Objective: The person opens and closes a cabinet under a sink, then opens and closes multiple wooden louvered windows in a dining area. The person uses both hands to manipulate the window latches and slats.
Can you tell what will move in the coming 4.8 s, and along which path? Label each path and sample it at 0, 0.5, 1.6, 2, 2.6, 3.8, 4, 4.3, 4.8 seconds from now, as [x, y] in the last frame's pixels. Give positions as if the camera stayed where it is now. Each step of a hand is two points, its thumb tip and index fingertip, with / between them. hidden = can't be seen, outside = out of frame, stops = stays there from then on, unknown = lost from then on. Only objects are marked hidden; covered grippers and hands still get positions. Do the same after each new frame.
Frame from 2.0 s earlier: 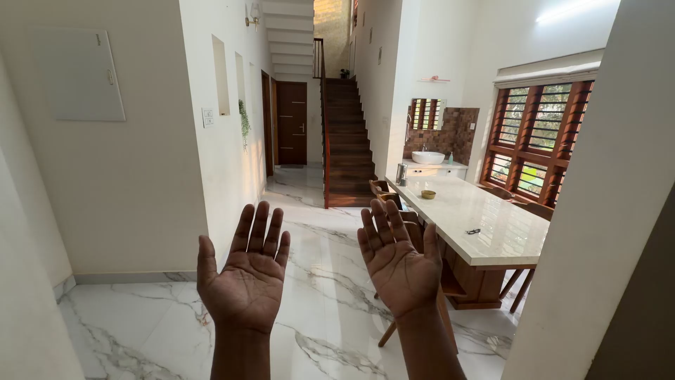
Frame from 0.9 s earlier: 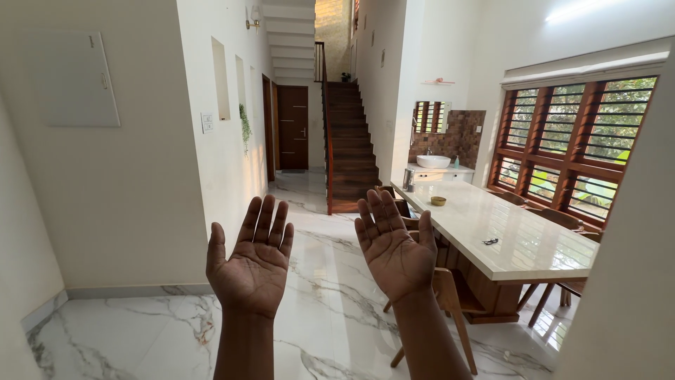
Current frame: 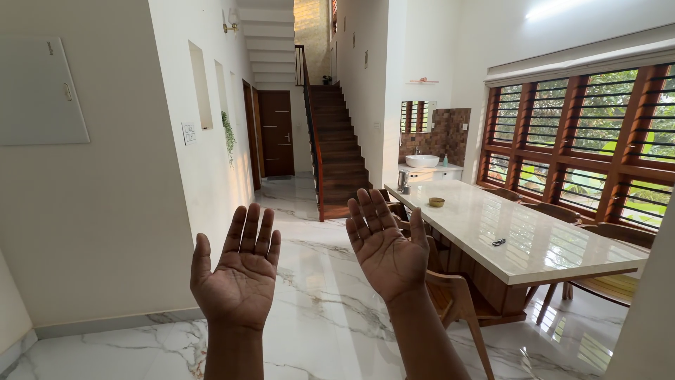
left hand: [199, 234]/[242, 210] [260, 190]/[295, 174] [340, 155]/[359, 151] [352, 148]/[368, 146] [336, 134]/[347, 133] [316, 120]/[323, 121] [325, 118]/[332, 118] [335, 117]/[340, 117] [356, 112]/[360, 113]
right hand: [417, 207]/[374, 192] [461, 177]/[417, 164] [473, 151]/[449, 142] [461, 143]/[443, 134] [409, 130]/[399, 125] [367, 121]/[364, 120] [373, 118]/[371, 117] [378, 115]/[377, 114] [395, 114]/[394, 114]

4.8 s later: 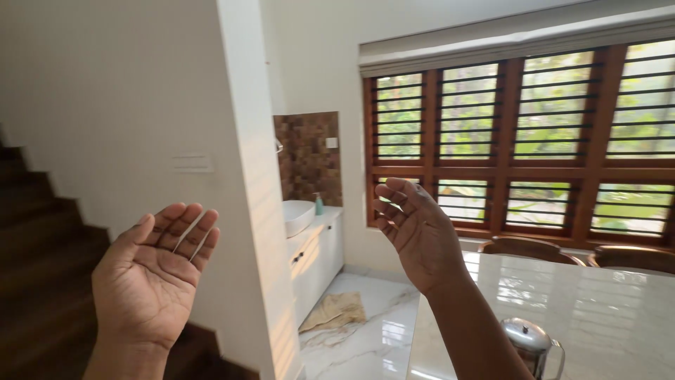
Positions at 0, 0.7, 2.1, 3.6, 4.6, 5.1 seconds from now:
white cabinet door with black knob: [295, 289] [295, 289] [295, 289] [290, 320] [282, 355] [269, 356]
left hand: [144, 216]/[175, 210] [286, 186]/[295, 186] [307, 291]/[301, 294] [318, 282]/[313, 275] [323, 317]/[318, 317] [321, 301]/[316, 297]
right hand: [416, 187]/[394, 184] [411, 181]/[402, 181] [319, 280]/[318, 280] [322, 292]/[328, 283] [321, 333]/[328, 328] [325, 305]/[327, 307]

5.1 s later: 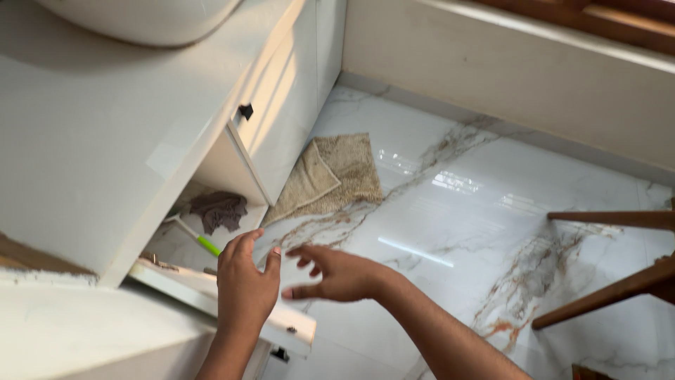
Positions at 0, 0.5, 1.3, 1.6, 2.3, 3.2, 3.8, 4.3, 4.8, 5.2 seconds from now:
white cabinet door with black knob: [278, 116] [278, 116] [288, 100] [287, 96] [335, 74] [365, 60] stops
white cabinet door with black knob: [330, 47] [330, 47] [330, 47] [330, 47] [330, 47] [330, 47] [330, 47] [330, 47] [322, 20] [331, 19]
left hand: [276, 249]/[260, 231] [269, 164]/[247, 156] [260, 153]/[238, 149] [258, 151]/[249, 142] [379, 134]/[364, 129] [368, 61]/[362, 53] [347, 56]/[338, 50] [349, 54]/[341, 45] [355, 53]/[345, 37] [351, 56]/[343, 39]
right hand: [285, 297]/[292, 256] [282, 146]/[290, 139] [248, 136]/[246, 130] [272, 120]/[279, 131] [369, 121]/[362, 111] [395, 78]/[399, 88] [328, 33]/[325, 27] [305, 25]/[306, 18] [293, 38]/[295, 38] [323, 47]/[331, 43]

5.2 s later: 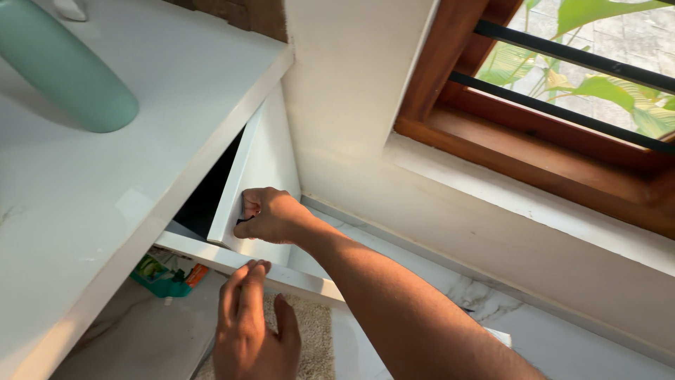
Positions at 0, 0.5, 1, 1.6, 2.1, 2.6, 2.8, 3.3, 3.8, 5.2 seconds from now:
white cabinet door with black knob: [262, 174] [296, 168] [351, 163] [356, 158] [369, 145] [416, 163] [416, 163] [416, 163] hidden hidden
left hand: [276, 299]/[263, 260] [284, 305]/[285, 262] [276, 317]/[279, 273] [275, 309]/[274, 269] [262, 304]/[251, 274] [273, 264]/[266, 227] [308, 221]/[291, 171] [381, 178]/[367, 52] unknown
right hand: [239, 235]/[258, 223] [304, 220]/[305, 202] [400, 172]/[378, 167] [417, 160]/[391, 144] [419, 154]/[406, 128] [408, 156]/[428, 96] [404, 153]/[442, 77] [584, 218]/outside unknown

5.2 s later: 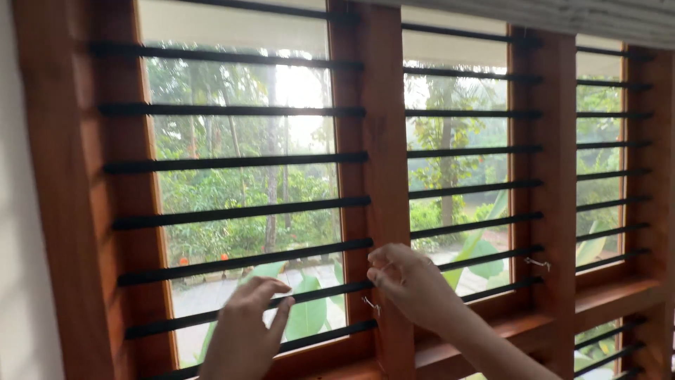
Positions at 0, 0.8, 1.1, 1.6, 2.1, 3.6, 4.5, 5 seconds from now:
tall wood-framed glass window shutter: [248, 179] [248, 179] [248, 179] [248, 179] [248, 179] [249, 218] [232, 214] [239, 213]
left hand: [291, 299]/[289, 289] [320, 351]/[313, 315] [320, 358]/[312, 317] [313, 365]/[302, 325] [318, 362]/[309, 319] [292, 358]/[284, 328] [226, 360]/[243, 317] [211, 338]/[235, 316]
right hand: [372, 272]/[373, 261] [365, 322]/[365, 316] [363, 323]/[364, 320] [353, 319]/[355, 318] [358, 323]/[358, 316] [344, 328]/[346, 328] [255, 345]/[265, 340] [276, 339]/[287, 325]

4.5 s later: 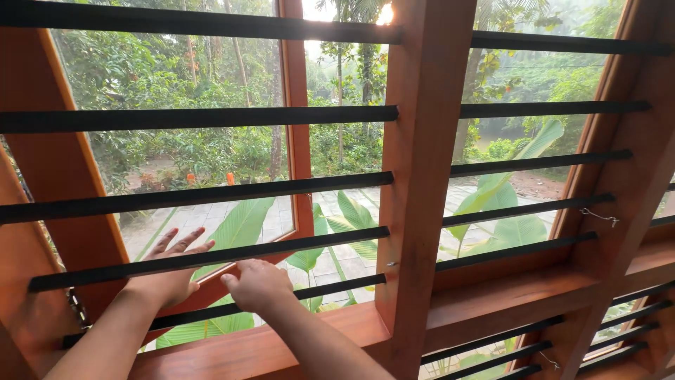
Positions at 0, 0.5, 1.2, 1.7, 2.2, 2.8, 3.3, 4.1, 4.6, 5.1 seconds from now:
tall wood-framed glass window shutter: [185, 132] [196, 129] [179, 130] [171, 153] [171, 153] hidden hidden hidden hidden hidden
left hand: [194, 288]/[213, 245] [181, 264]/[208, 241] [171, 264]/[198, 242] [235, 281]/[226, 264] outside outside outside outside outside outside/[264, 369]
right hand: [224, 275]/[239, 268] [246, 270]/[263, 254] [246, 271]/[259, 251] [251, 280]/[252, 268] outside outside outside outside outside outside

